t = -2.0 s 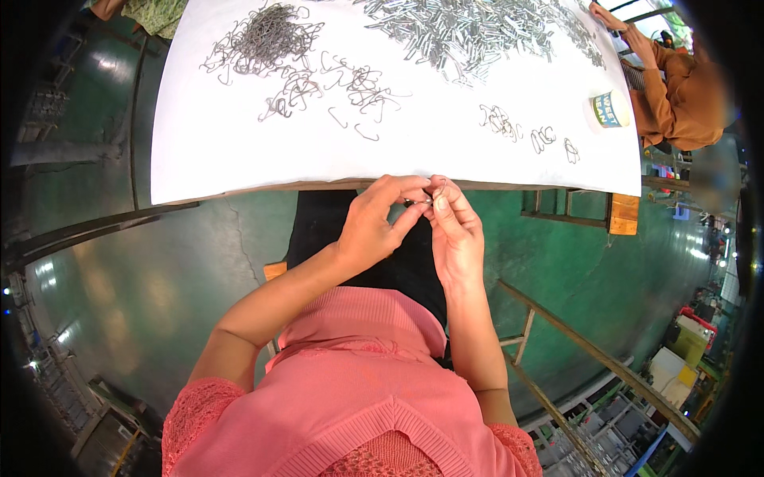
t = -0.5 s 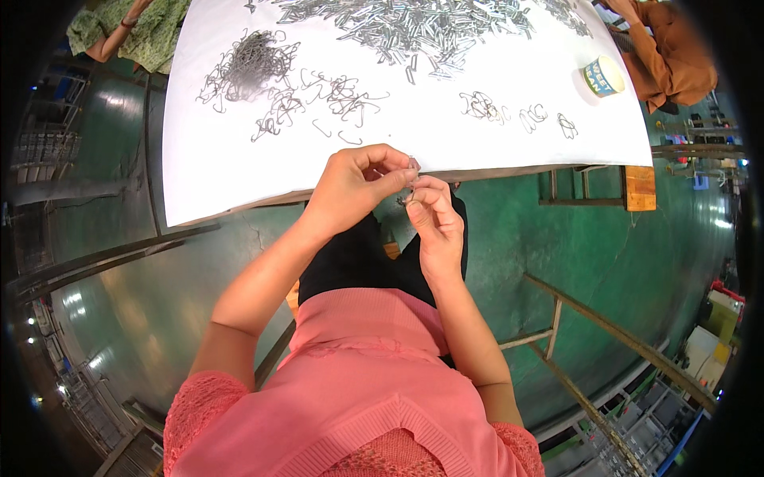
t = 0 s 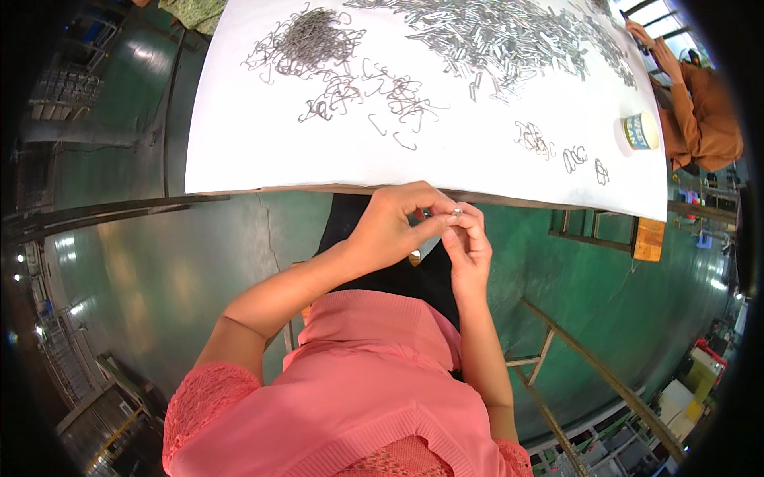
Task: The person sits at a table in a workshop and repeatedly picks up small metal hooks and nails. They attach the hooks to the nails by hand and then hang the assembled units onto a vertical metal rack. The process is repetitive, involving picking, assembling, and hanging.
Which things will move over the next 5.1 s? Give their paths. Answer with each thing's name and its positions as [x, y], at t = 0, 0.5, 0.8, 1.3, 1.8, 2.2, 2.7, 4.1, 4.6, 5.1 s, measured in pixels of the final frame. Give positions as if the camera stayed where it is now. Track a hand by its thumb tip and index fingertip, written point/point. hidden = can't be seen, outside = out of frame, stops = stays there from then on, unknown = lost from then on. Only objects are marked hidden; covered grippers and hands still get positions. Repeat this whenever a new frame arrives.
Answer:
bunch of linked metal hooks and clips: [439, 213] [424, 230] [412, 226] [410, 224] [416, 222] [420, 221] [427, 220] [465, 217] [466, 223] [458, 216]
curved wire hook: hidden hidden hidden hidden hidden [347, 113] [435, 146] hidden hidden hidden
silver metal clip: hidden hidden hidden hidden hidden hidden hidden hidden [476, 140] [468, 204]
left hand: [446, 221]/[450, 213] [430, 236]/[433, 228] [422, 229]/[424, 219] [423, 224]/[422, 216] [424, 225]/[424, 216] [425, 225]/[425, 216] [429, 226]/[434, 218] [459, 101]/[464, 91] [470, 142]/[465, 139] [457, 213]/[462, 206]
right hand: [446, 228]/[449, 219] [417, 139]/[417, 135] [413, 106]/[412, 102] [373, 96]/[365, 87] [363, 106]/[356, 101] [352, 108]/[354, 103] [437, 147]/[435, 150] [486, 233]/[484, 228] [475, 229]/[476, 222] [460, 225]/[471, 223]

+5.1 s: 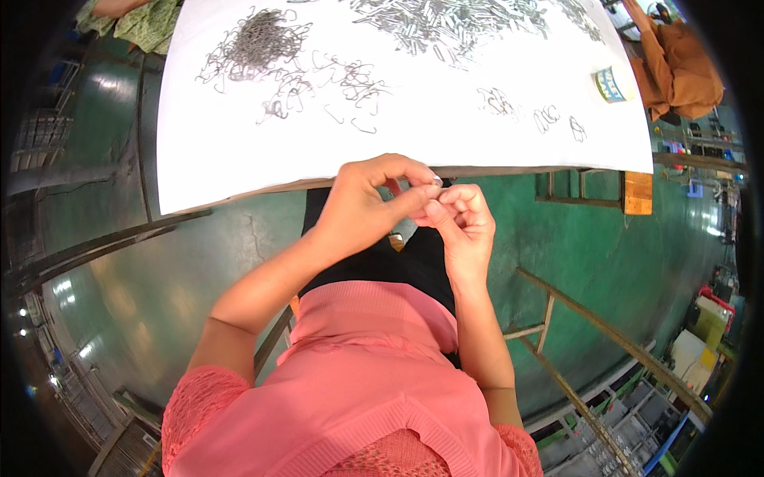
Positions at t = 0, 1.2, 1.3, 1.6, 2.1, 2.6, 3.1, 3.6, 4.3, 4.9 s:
bunch of linked metal hooks and clips: [427, 194] hidden hidden hidden hidden hidden hidden [410, 193] [440, 197] [443, 190]
curved wire hook: hidden hidden hidden hidden [286, 115] [323, 139] [319, 138] [419, 143] [459, 195] [464, 190]
left hand: [425, 192]/[430, 184] [407, 205]/[407, 195] [407, 206]/[407, 195] [406, 204]/[410, 188] [402, 200]/[406, 178] [405, 199]/[405, 191] [403, 202]/[405, 184] [412, 201]/[415, 191] [419, 172]/[426, 148] [409, 44]/[393, 35]
right hand: [432, 204]/[443, 200] [321, 92]/[324, 87] [318, 95]/[321, 89] [318, 103]/[323, 97] [289, 120]/[296, 112] [339, 141]/[340, 133] [323, 134]/[327, 130] [424, 148]/[428, 143] [457, 205]/[477, 206] [460, 204]/[480, 207]

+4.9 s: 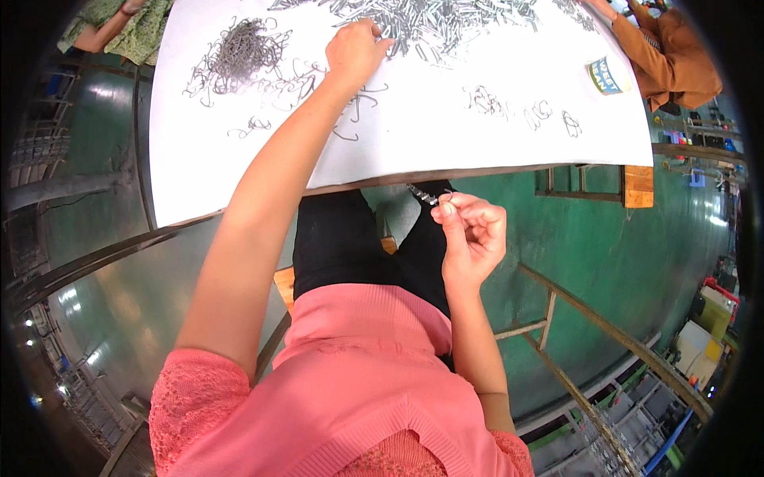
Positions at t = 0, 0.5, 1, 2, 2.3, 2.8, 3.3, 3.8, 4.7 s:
bunch of linked metal hooks and clips: [425, 196] [424, 206] [415, 213] [400, 195] [396, 191] [385, 188] [375, 186] [377, 188] [381, 191]
silver metal clip: hidden [423, 133] [425, 191] hidden hidden hidden hidden hidden hidden
curved wire hook: hidden hidden hidden hidden [280, 118] [295, 104] [502, 106] hidden hidden
curved wire hook: hidden hidden hidden hidden hidden hidden hidden [274, 123] [320, 122]
left hand: [391, 44]/[374, 36] [420, 144]/[422, 135] [417, 200]/[419, 189] [397, 199]/[398, 183] [401, 199]/[401, 184] [394, 196]/[393, 185] [382, 191]/[384, 183] [386, 196]/[386, 178] [391, 194]/[391, 185]
right hand: [443, 209]/[463, 211] [433, 216]/[450, 224] [415, 215]/[429, 222] [259, 117]/[264, 110] [284, 116]/[287, 110] [298, 105]/[304, 106] [506, 105]/[509, 103] [280, 128]/[280, 119] [331, 117]/[323, 110]

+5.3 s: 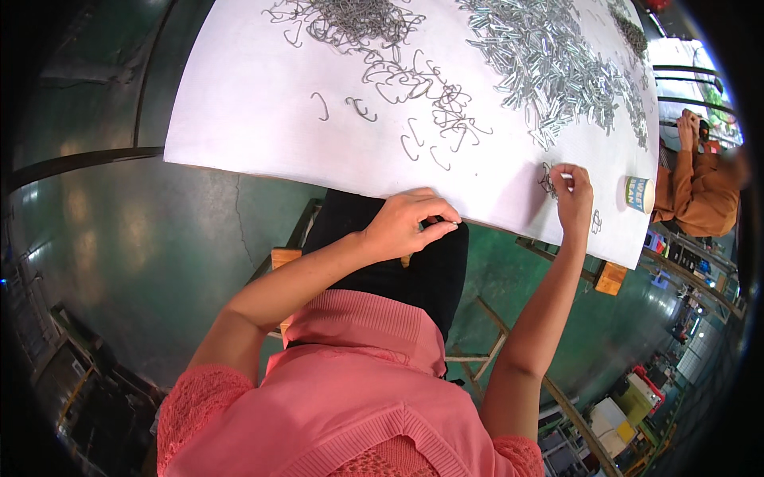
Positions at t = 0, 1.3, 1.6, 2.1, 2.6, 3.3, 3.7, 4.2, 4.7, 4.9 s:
bunch of linked metal hooks and clips: [442, 222] [441, 243] [454, 231] [471, 232] [484, 243] [486, 255] [482, 252] [488, 247] hidden hidden
curved wire hook: hidden [466, 143] [483, 186] [492, 225] [511, 240] [510, 248] [497, 249] hidden hidden hidden
silver metal clip: hidden hidden hidden hidden hidden [501, 88] [507, 231] [498, 251] hidden hidden
left hand: [449, 228]/[452, 222] [447, 249]/[452, 242] [456, 237]/[460, 229] [472, 231]/[475, 222] [502, 106]/[496, 94] [495, 91]/[495, 83] [499, 234]/[498, 229] [483, 257]/[492, 250] [454, 245]/[467, 227] [454, 247]/[466, 229]
right hand: [551, 171]/[555, 167] [471, 141]/[472, 142] [493, 194]/[503, 180] [491, 237]/[505, 236] [504, 251]/[518, 261] [502, 260]/[513, 268] [487, 260]/[501, 268] [487, 256]/[504, 257] [385, 129]/[389, 121] [375, 128]/[383, 125]

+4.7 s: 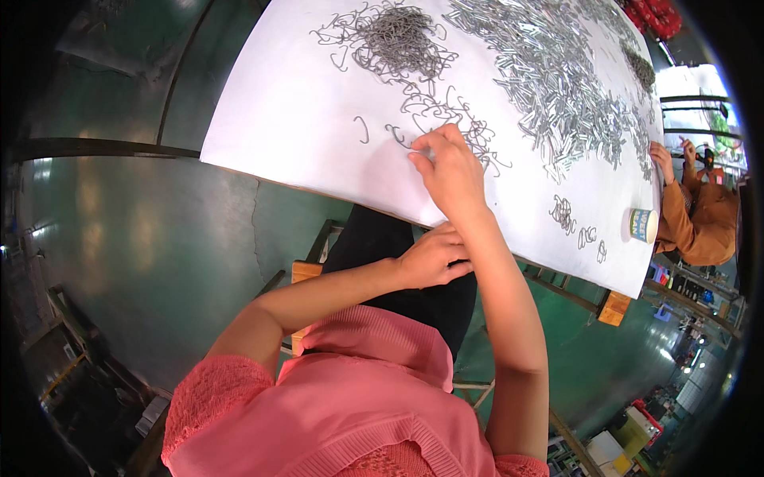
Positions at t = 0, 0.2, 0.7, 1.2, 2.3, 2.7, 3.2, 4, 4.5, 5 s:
bunch of linked metal hooks and clips: hidden hidden hidden hidden [458, 261] [461, 268] hidden hidden [471, 250] [486, 259]
curved wire hook: [399, 135] [397, 142] [388, 128] [492, 129] hidden hidden hidden hidden hidden hidden
curved wire hook: hidden hidden hidden hidden hidden hidden [414, 145] [414, 163] [509, 252] [506, 257]
left hand: [471, 269]/[484, 252] [471, 270]/[484, 253] [470, 270]/[479, 250] [460, 261]/[468, 253] [461, 265]/[466, 260] [470, 275]/[473, 268] [470, 273]/[480, 261] [469, 268]/[479, 253] [478, 258]/[485, 249] [481, 263]/[487, 256]
right hand: [416, 156]/[420, 150] [406, 155]/[413, 153] [385, 131]/[396, 128] [493, 134]/[495, 134] [541, 205]/[551, 196] [449, 141]/[450, 135] [426, 155]/[430, 150] [422, 172]/[427, 172] [508, 261]/[503, 255] [503, 265]/[500, 263]

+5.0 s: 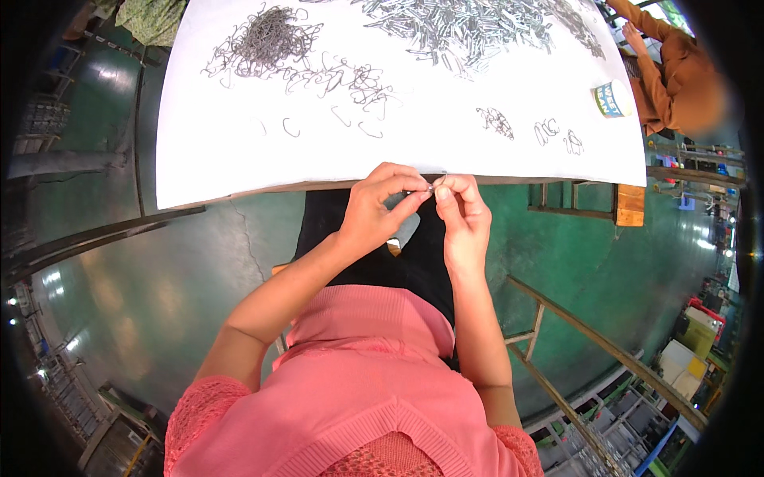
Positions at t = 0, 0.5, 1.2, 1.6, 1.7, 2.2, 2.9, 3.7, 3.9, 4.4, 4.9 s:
bunch of linked metal hooks and clips: [420, 190] [428, 192] [424, 200] [436, 193] [432, 192] [404, 210] [401, 238] [397, 237] [398, 231] [405, 214] [404, 212]
silver metal clip: hidden hidden [450, 163] [449, 181] [443, 187] hidden hidden hidden hidden hidden hidden
curved wire hook: [369, 130] [369, 130] [369, 130] [369, 130] [369, 130] [369, 130] [369, 150] [404, 126] [413, 118] [414, 121] [402, 121]
left hand: [419, 197]/[422, 187] [434, 59]/[421, 51] [449, 165]/[447, 162] [437, 191]/[441, 184] [431, 197]/[433, 190] [411, 220]/[410, 211] [410, 245]/[406, 235] [409, 243]/[407, 236] [410, 239]/[408, 232] [413, 222]/[413, 215] [412, 222]/[413, 214]
right hand: [439, 189]/[436, 188] [443, 197]/[443, 197] [439, 204]/[439, 202] [432, 206]/[432, 204] [430, 208]/[431, 204] [413, 118]/[408, 113] [379, 164]/[379, 148] [410, 132]/[407, 136] [419, 120]/[414, 125] [430, 111]/[425, 115] [411, 122]/[415, 118]

